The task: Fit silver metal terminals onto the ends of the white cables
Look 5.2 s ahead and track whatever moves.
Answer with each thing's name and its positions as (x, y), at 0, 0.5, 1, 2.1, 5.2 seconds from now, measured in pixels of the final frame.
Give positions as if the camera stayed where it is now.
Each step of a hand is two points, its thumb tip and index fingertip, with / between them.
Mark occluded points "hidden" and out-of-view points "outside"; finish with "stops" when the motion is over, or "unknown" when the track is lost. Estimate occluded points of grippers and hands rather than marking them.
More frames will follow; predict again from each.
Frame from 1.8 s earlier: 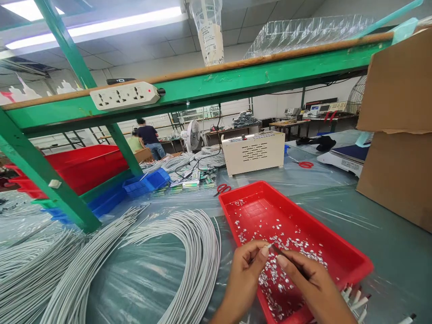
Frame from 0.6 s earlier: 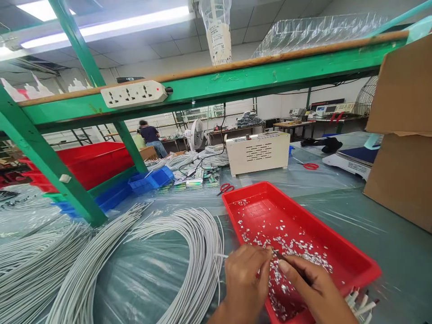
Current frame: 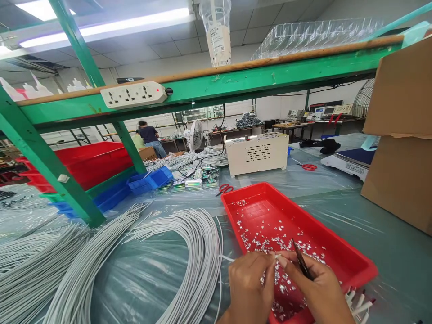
single white cable: (221, 263) (224, 265) (228, 265) (288, 261) hidden
left hand: (272, 264)/(279, 264) (273, 260)/(279, 261) (276, 263)/(284, 263) (286, 270)/(291, 282) (212, 252)/(208, 216)
right hand: (280, 259)/(277, 253) (281, 257)/(279, 254) (285, 256)/(284, 256) (290, 258)/(284, 241) unknown

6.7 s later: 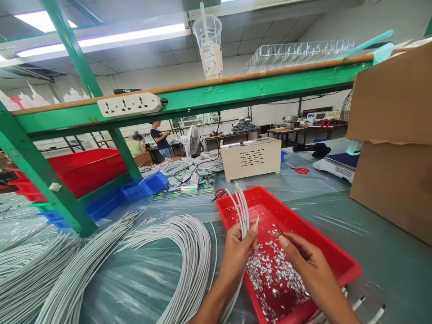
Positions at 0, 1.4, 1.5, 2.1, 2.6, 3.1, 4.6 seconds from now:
small dark snips: (286, 238) (282, 244) (282, 244) (287, 249) (286, 246) (284, 246) (300, 251)
bunch of white cables: (244, 236) (250, 240) (250, 241) (250, 243) (253, 243) (257, 249) (263, 252)
left hand: (259, 226)/(260, 222) (271, 236)/(273, 242) (271, 235)/(274, 242) (274, 241)/(271, 243) (270, 236)/(276, 251) (270, 241)/(275, 245) (275, 246)/(280, 254)
right hand: (279, 240)/(272, 233) (276, 247)/(267, 244) (276, 246)/(270, 250) (275, 247)/(268, 252) (276, 246)/(265, 240) (274, 249)/(265, 241) (280, 246)/(275, 241)

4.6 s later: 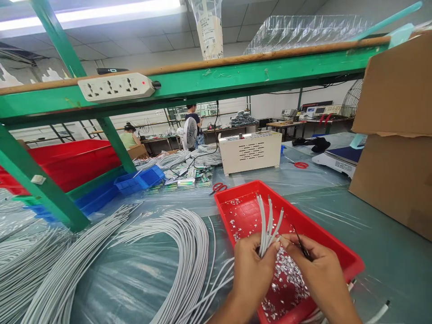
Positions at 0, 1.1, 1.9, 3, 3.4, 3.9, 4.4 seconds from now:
left hand: (277, 243)/(282, 251) (283, 241)/(283, 241) (278, 235)/(281, 249) (280, 241)/(280, 242) (283, 242)/(284, 256) (283, 250)/(285, 265) (283, 246)/(284, 252)
right hand: (282, 243)/(277, 238) (284, 238)/(279, 235) (283, 240)/(280, 238) (285, 241)/(286, 243) (286, 240)/(286, 244) (283, 242)/(281, 243) (292, 238)/(287, 234)

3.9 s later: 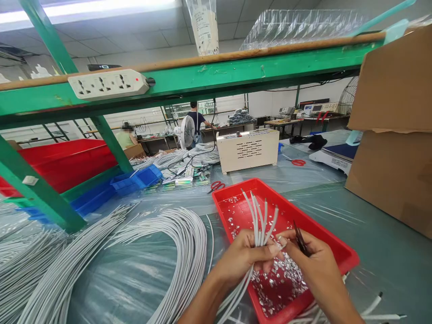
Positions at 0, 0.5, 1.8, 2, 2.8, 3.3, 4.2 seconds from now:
small dark snips: (300, 240) (307, 239) (305, 260) (305, 263) (271, 247) (287, 236) (281, 235)
bunch of white cables: (259, 245) (255, 242) (248, 233) (250, 232) (235, 230) (238, 231) (249, 235)
single white cable: hidden hidden (259, 207) (264, 210) (257, 258) (257, 269) (262, 275)
left hand: (279, 246)/(282, 261) (279, 242)/(281, 248) (263, 227)/(257, 224) (267, 232)/(260, 227) (252, 216)/(257, 220) (254, 217)/(260, 218) (268, 228)/(271, 245)
right hand: (280, 238)/(278, 239) (289, 234)/(284, 230) unknown

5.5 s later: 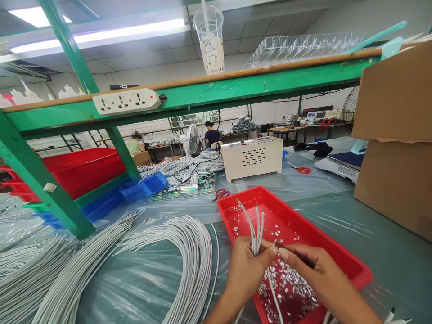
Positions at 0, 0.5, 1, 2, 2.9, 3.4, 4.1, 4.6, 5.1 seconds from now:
small dark snips: (288, 250) (300, 251) (301, 253) (303, 248) (315, 252) (304, 245) (292, 237) (296, 260) (296, 294)
bunch of white cables: (256, 249) (256, 250) (261, 254) (267, 254) (265, 252) (255, 250) (258, 244) (244, 246) (255, 260)
single white cable: (273, 293) (277, 294) (279, 299) (280, 293) (301, 291) (333, 303) hidden hidden hidden
single white cable: hidden hidden hidden hidden hidden hidden (274, 224) (283, 275) (279, 298)
left hand: (276, 249)/(280, 262) (279, 249)/(280, 260) (278, 249)/(284, 262) (281, 250)/(289, 276) (284, 254)/(287, 248) (262, 232)/(263, 232) (272, 240)/(271, 236) (260, 233)/(267, 236) (273, 247)/(278, 246)
right hand: (280, 255)/(270, 252) (279, 253)/(277, 244) (279, 254)/(275, 247) (285, 247)/(284, 255) (292, 258)/(290, 255) unknown

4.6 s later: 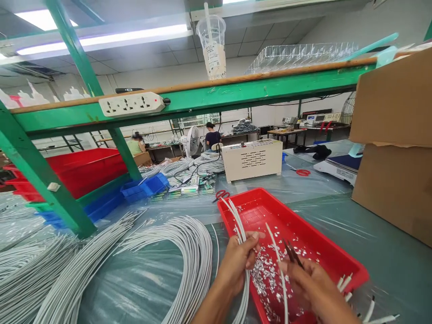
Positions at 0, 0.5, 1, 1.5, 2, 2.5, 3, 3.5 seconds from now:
small dark snips: (294, 258) (294, 290) (285, 255) (285, 255) (287, 256) (284, 258) (296, 257) (293, 249)
bunch of white cables: (244, 245) (254, 259) (242, 252) (243, 252) (246, 252) (244, 255) (250, 259) (263, 271)
single white cable: (281, 273) (277, 295) (268, 297) (270, 298) (272, 301) (276, 304) (279, 307) (282, 315)
left hand: (260, 232)/(266, 235) (273, 246)/(277, 245) (267, 242)/(270, 242) (267, 243)/(271, 243) (267, 245)/(271, 266) (271, 253)/(271, 257) (267, 253)/(270, 257) (265, 260)/(274, 259)
right hand: (277, 260)/(287, 278) (273, 278)/(277, 292) (274, 251)/(264, 243) (274, 255)/(264, 249) (276, 257)/(267, 259) (275, 261)/(267, 265) (275, 256)/(272, 252) (272, 253)/(270, 248)

